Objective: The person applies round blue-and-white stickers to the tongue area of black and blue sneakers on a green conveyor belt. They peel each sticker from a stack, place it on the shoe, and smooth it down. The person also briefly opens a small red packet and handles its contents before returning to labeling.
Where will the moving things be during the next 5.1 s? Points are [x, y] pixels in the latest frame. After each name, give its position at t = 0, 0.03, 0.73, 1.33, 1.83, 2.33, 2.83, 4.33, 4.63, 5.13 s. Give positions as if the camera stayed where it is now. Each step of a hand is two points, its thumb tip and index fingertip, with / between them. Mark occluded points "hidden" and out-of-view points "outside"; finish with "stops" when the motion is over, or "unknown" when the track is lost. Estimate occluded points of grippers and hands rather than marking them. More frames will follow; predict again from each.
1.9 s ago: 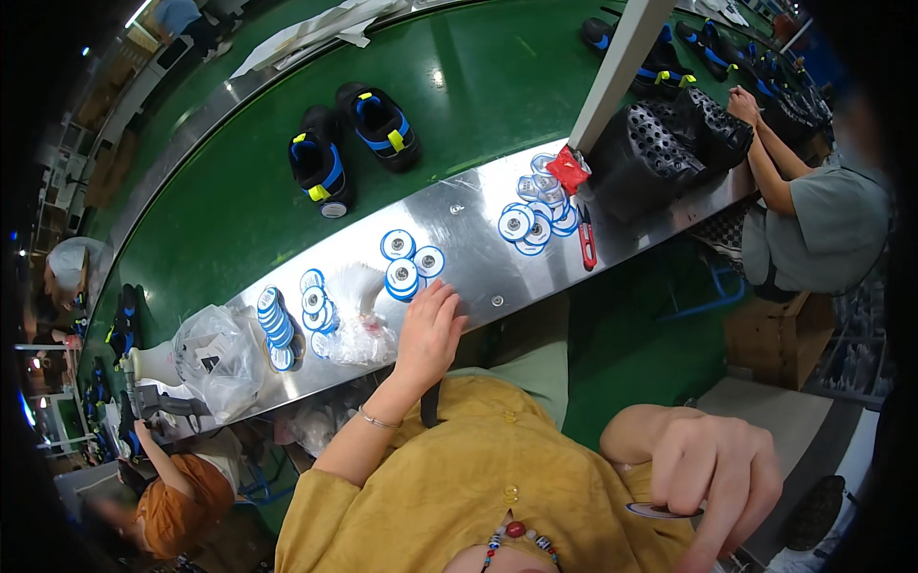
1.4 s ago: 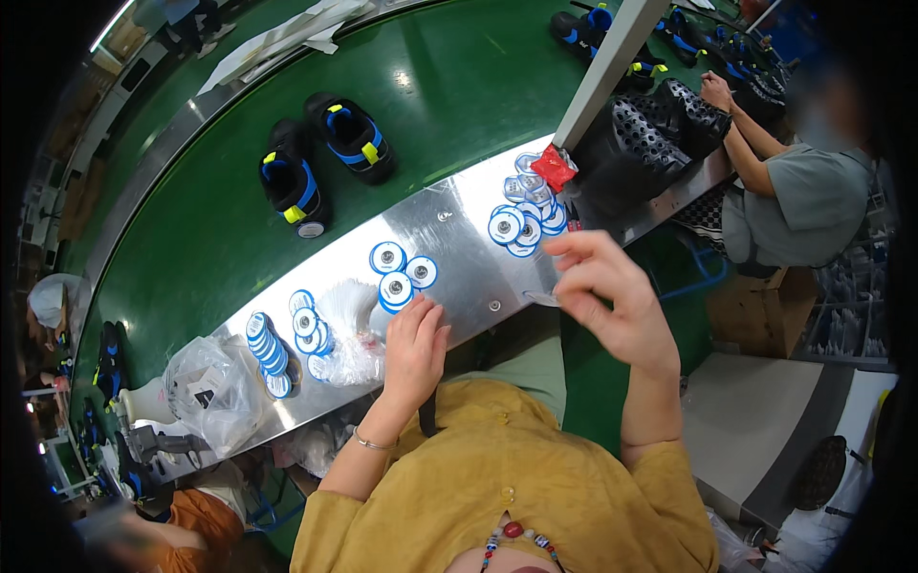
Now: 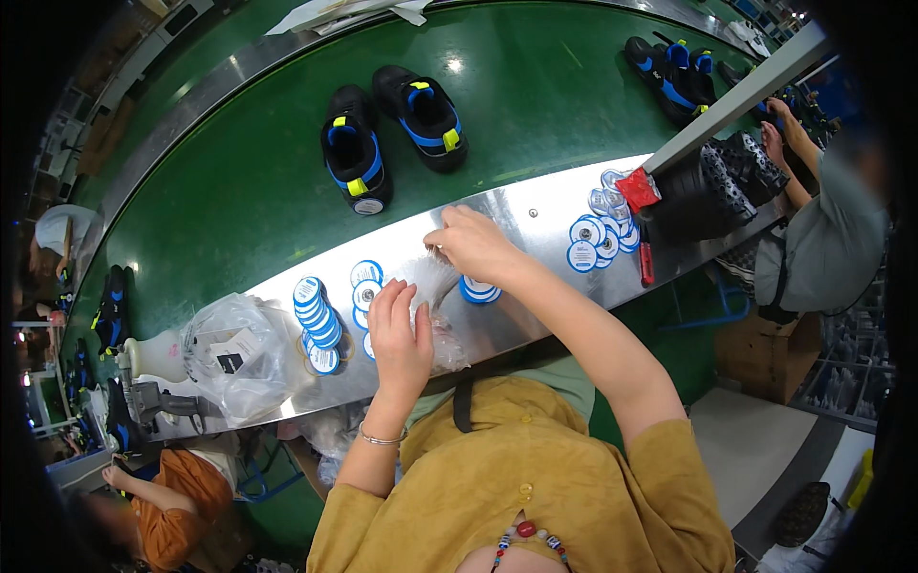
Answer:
round blue-and-white tag: hidden hidden hidden hidden hidden hidden [472, 269] [477, 297] [530, 300] [602, 304]
thin clear plastic tag fastener: hidden hidden [441, 216] [518, 205] [500, 251] [486, 263] [481, 258] [482, 281] [487, 292] [540, 314]
left hand: [421, 310]/[412, 289] [422, 310]/[412, 289] [434, 310]/[421, 279] [443, 297]/[437, 268] [479, 279]/[474, 254] [473, 265]/[465, 258] [471, 261]/[463, 258] [465, 278]/[470, 277] [482, 284]/[482, 287] [528, 329]/[527, 311]
right hand: [446, 248]/[438, 247] [444, 248]/[438, 247] [442, 208]/[453, 217] [520, 200]/[520, 208] [522, 260]/[508, 256] [500, 268]/[502, 272] [487, 261]/[491, 262] [489, 290]/[492, 285] [496, 299]/[495, 295] [606, 302]/[601, 304]

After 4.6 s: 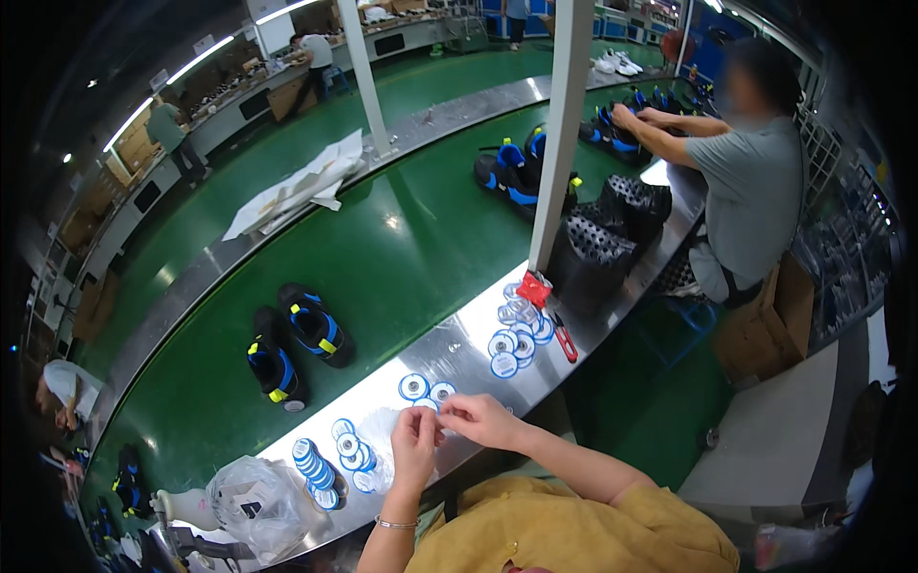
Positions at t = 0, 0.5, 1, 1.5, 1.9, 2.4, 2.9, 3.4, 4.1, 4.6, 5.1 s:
round blue-and-white tag: [473, 411] [540, 391] [548, 425] [552, 447] [554, 448] [564, 456] [549, 443] [527, 424] [514, 410] stops
thin clear plastic tag fastener: [436, 415] [490, 420] [536, 422] [543, 438] [544, 439] [555, 446] [541, 433] hidden hidden [496, 420] [501, 412]
left hand: [430, 411]/[433, 414] [489, 436]/[480, 422] [484, 445]/[472, 434] [483, 439]/[471, 430] [492, 428]/[479, 420] [487, 421]/[484, 418] [497, 429]/[484, 421] [504, 436]/[486, 410] [489, 417]/[487, 413] [484, 417]/[480, 410] [498, 419]/[492, 406]
right hand: [443, 418]/[443, 416] [541, 388]/[540, 392] [544, 429]/[542, 430] [549, 444]/[549, 446] [552, 448]/[551, 449] [563, 456]/[563, 459] [548, 442]/[547, 445] [529, 422]/[530, 425] [511, 419]/[515, 419] stops

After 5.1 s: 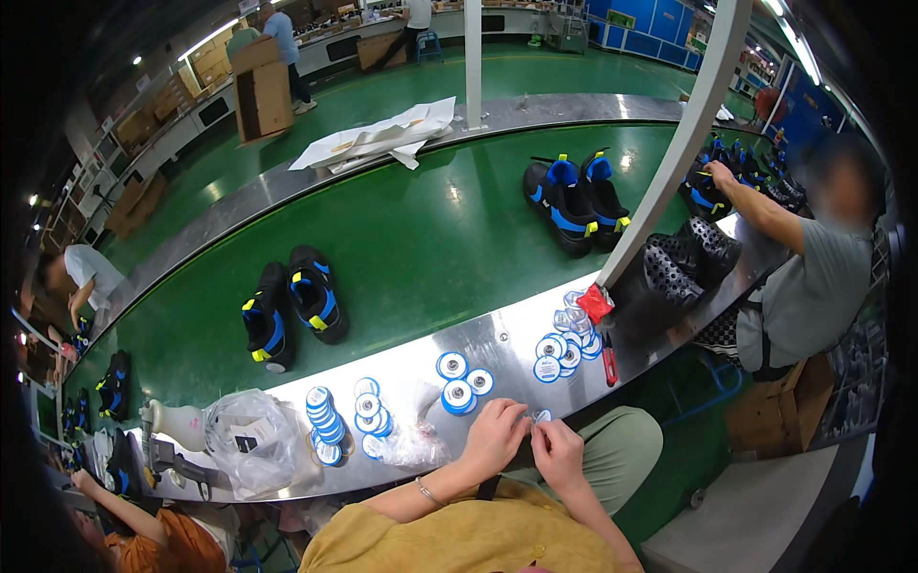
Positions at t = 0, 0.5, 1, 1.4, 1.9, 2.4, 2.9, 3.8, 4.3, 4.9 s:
round blue-and-white tag: [542, 420] [545, 418] [555, 407] [567, 390] [547, 353] [526, 316] [505, 281] [500, 280] [496, 282] [485, 287]
black and blue sneaker: [559, 203] [559, 203] [559, 203] [559, 203] [536, 221] [528, 222] [514, 218] stops
thin clear plastic tag fastener: [531, 417] [532, 419] [542, 408] [557, 389] [539, 327] [520, 272] [506, 271] [499, 264] [490, 260] [484, 272]
left hand: [526, 423]/[524, 408] [527, 423]/[525, 409] [518, 321]/[519, 306] [560, 241]/[562, 220] [510, 255]/[524, 245] [499, 264]/[502, 267] [487, 261]/[487, 266] [492, 256]/[492, 260] [487, 264]/[494, 252] [482, 272]/[487, 253]
right hand: [535, 429]/[537, 430] [537, 428]/[540, 430] [548, 417]/[551, 418] [564, 397]/[567, 397] [560, 352]/[562, 351] [530, 276]/[533, 277] [518, 269]/[519, 267] [506, 256]/[507, 255] [494, 260]/[499, 261] [485, 273]/[491, 275]

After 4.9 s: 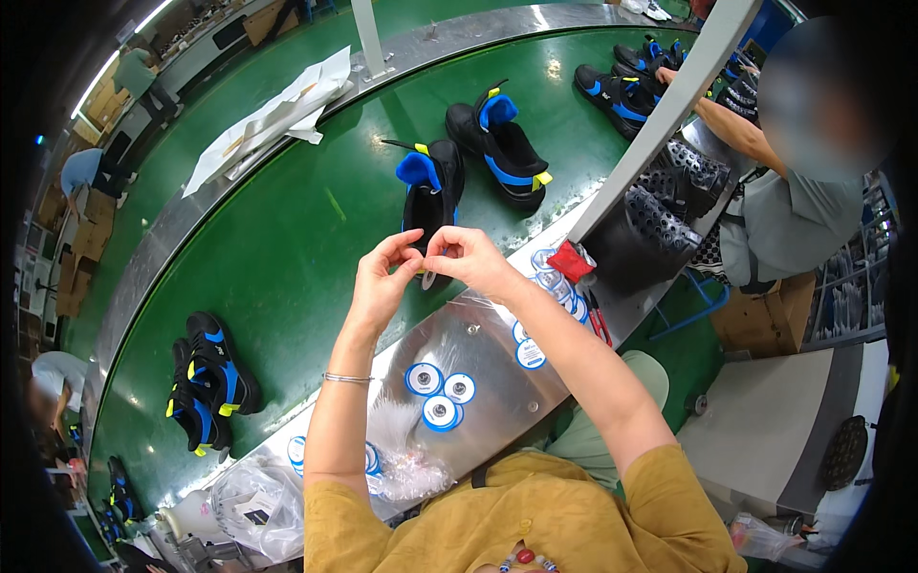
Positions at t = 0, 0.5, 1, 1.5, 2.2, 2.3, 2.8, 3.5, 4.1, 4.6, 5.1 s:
round blue-and-white tag: [429, 278] [399, 291] [368, 305] [339, 319] stops
black and blue sneaker: [432, 198] [432, 198] [405, 227] [394, 229] [423, 220] [425, 219] [431, 228] [416, 241] [400, 243] [372, 256] [290, 286]
black and blue sneaker: [498, 150] [498, 150] [498, 150] [498, 150] [498, 150] [498, 150] [498, 150] [498, 150] [498, 150] [454, 169] [419, 216]
left hand: [420, 260]/[421, 233] [414, 238]/[416, 227] [380, 210]/[369, 188] [396, 238]/[363, 221] [406, 242]/[396, 220] [411, 242]/[401, 219] [420, 261]/[403, 215] [426, 272]/[408, 223] [422, 277]/[399, 228] [360, 267]/[351, 245] [344, 232]/[332, 213]
right hand: [424, 263]/[433, 262] [444, 210]/[452, 202] [426, 224]/[424, 206] [414, 230]/[398, 199] [441, 241]/[429, 230] [439, 249]/[428, 230] [455, 260]/[442, 230] [455, 237]/[443, 219] [446, 252]/[427, 232] [487, 211]/[480, 188] [421, 257]/[426, 245]

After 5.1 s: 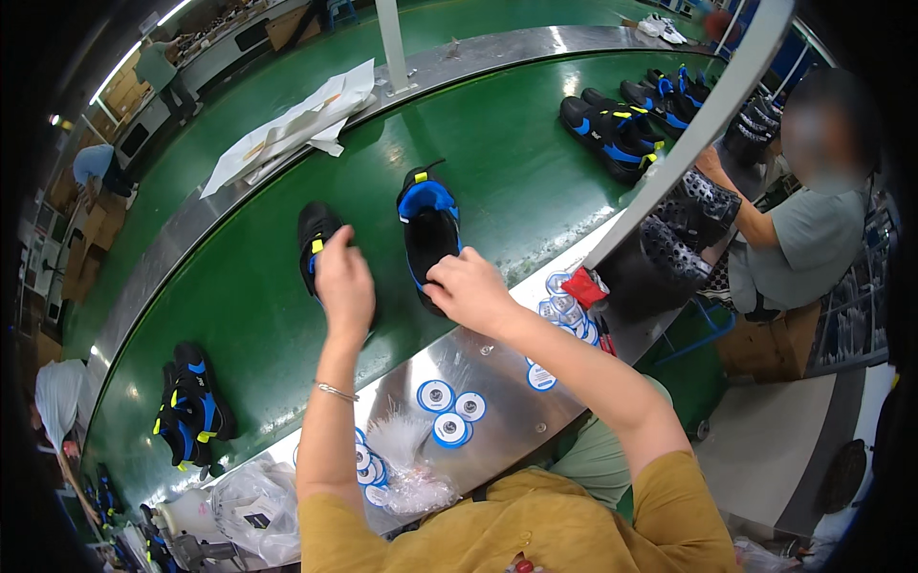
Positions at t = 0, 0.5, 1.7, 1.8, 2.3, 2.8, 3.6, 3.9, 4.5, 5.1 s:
black and blue sneaker: [430, 239] [427, 250] [432, 253] [430, 253] [421, 260] [392, 268] [382, 272] [383, 280] [384, 280] [398, 298]
left hand: [353, 252]/[341, 231] [401, 251]/[392, 220] [397, 268]/[398, 244] [396, 268]/[400, 243] [399, 269]/[400, 255] [353, 299]/[357, 280] [345, 302]/[345, 285] [359, 278]/[355, 266] [399, 294]/[378, 294] [376, 328]/[368, 325]
right hand: [432, 281]/[438, 270] [449, 235]/[438, 223] [425, 282]/[411, 256] [426, 284]/[411, 255] [460, 227]/[462, 225] [425, 274]/[417, 270] [401, 298]/[401, 296] [459, 316]/[449, 310] [490, 371]/[479, 368] [474, 356]/[470, 347]

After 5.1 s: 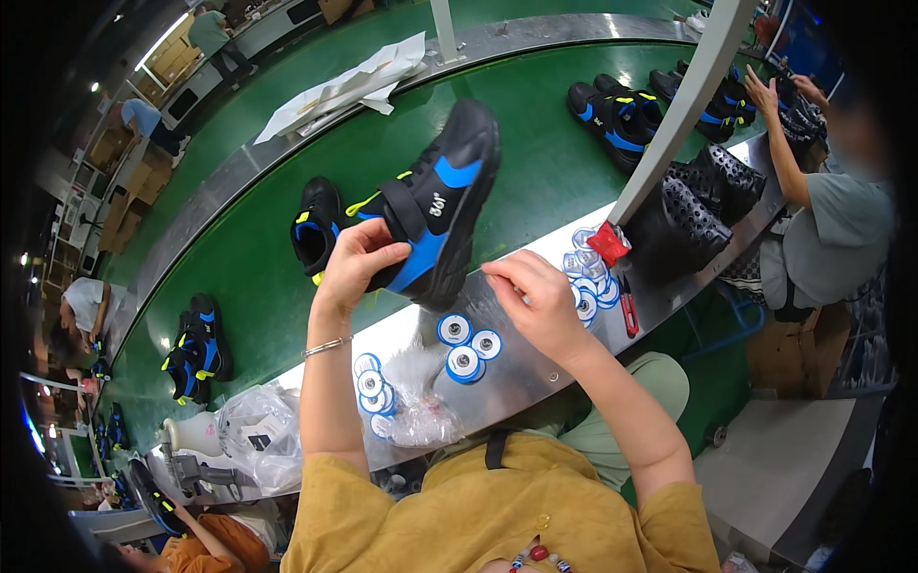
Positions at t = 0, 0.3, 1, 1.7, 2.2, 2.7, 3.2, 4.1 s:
black and blue sneaker: [430, 205] [425, 200] [353, 244] stops
round blue-and-white tag: [463, 362] [463, 362] [463, 362] [467, 349] [486, 325] [517, 325] [550, 325] hidden
thin clear plastic tag fastener: hidden hidden hidden hidden [461, 320] [464, 277] [518, 265] [494, 293]
left hand: [409, 246]/[402, 243] [406, 244]/[395, 243] [403, 284]/[392, 265] [443, 369]/[425, 332] [447, 359]/[429, 321] [447, 368]/[439, 331] [438, 317]/[426, 296] [463, 299]/[458, 288]
right hand: [496, 277]/[493, 267] [504, 284]/[503, 274] [526, 325]/[523, 320] [472, 369]/[459, 342] [466, 320]/[471, 302] [472, 261]/[469, 266] [528, 260]/[523, 263] [509, 296]/[511, 299]

